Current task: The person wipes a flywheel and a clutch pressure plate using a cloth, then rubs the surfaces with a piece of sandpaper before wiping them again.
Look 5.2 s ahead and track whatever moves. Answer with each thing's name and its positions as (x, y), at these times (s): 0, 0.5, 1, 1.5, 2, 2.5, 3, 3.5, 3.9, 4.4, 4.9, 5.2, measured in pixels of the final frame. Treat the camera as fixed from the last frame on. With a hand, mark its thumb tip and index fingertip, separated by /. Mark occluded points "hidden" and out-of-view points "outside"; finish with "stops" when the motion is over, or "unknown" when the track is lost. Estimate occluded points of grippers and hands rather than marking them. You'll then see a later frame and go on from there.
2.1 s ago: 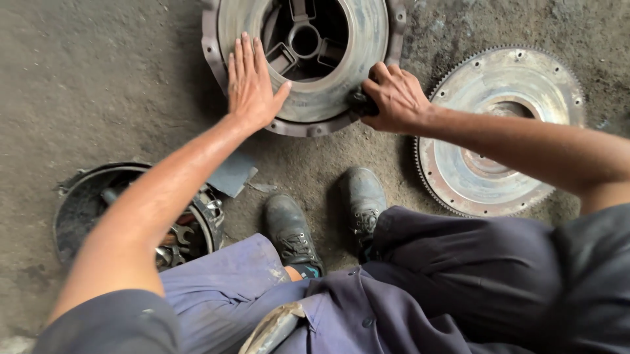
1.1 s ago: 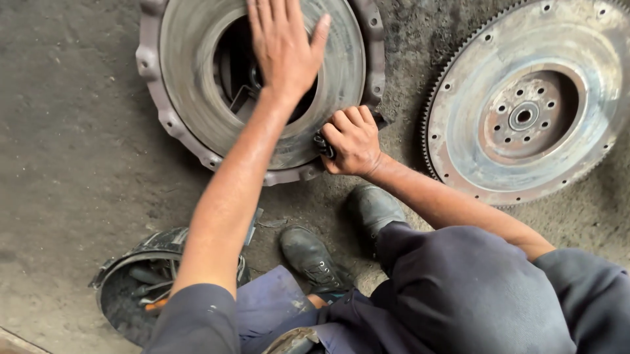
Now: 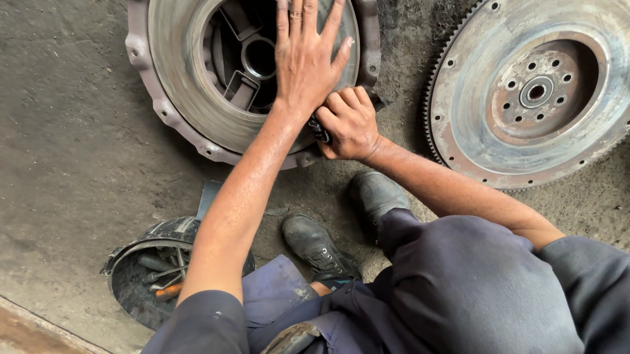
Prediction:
left hand: (349, 36)/outside (344, 24)/outside unknown

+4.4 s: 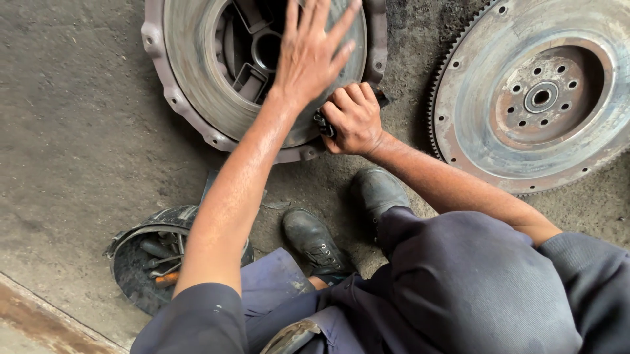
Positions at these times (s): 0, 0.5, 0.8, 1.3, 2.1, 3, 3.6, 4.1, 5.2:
crumpled black cloth: (324, 123) (324, 123) (324, 122) (411, 154) (447, 193) (447, 193) (447, 193) (447, 193) hidden
left hand: (353, 41)/(352, 2) (350, 31)/outside (345, 70)/(356, 37) (333, 87)/(337, 58) (335, 80)/(341, 52) (334, 83)/(339, 53) (330, 85)/(338, 52) (327, 90)/(331, 56) unknown
right hand: (327, 132)/(329, 111) (328, 134)/(332, 115) (330, 138)/(324, 107) (412, 169)/(424, 147) (477, 176)/(514, 151) (447, 166)/(467, 138) (543, 126)/(587, 121) (465, 137)/(514, 123) (248, 77)/outside

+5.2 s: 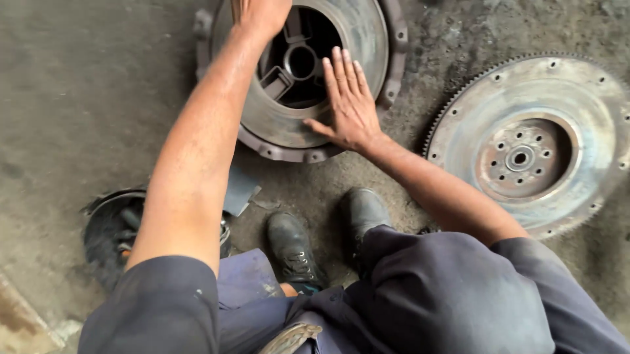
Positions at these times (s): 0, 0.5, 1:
right hand: (306, 120)/(331, 55) (306, 128)/(332, 57) (315, 135)/(329, 65)

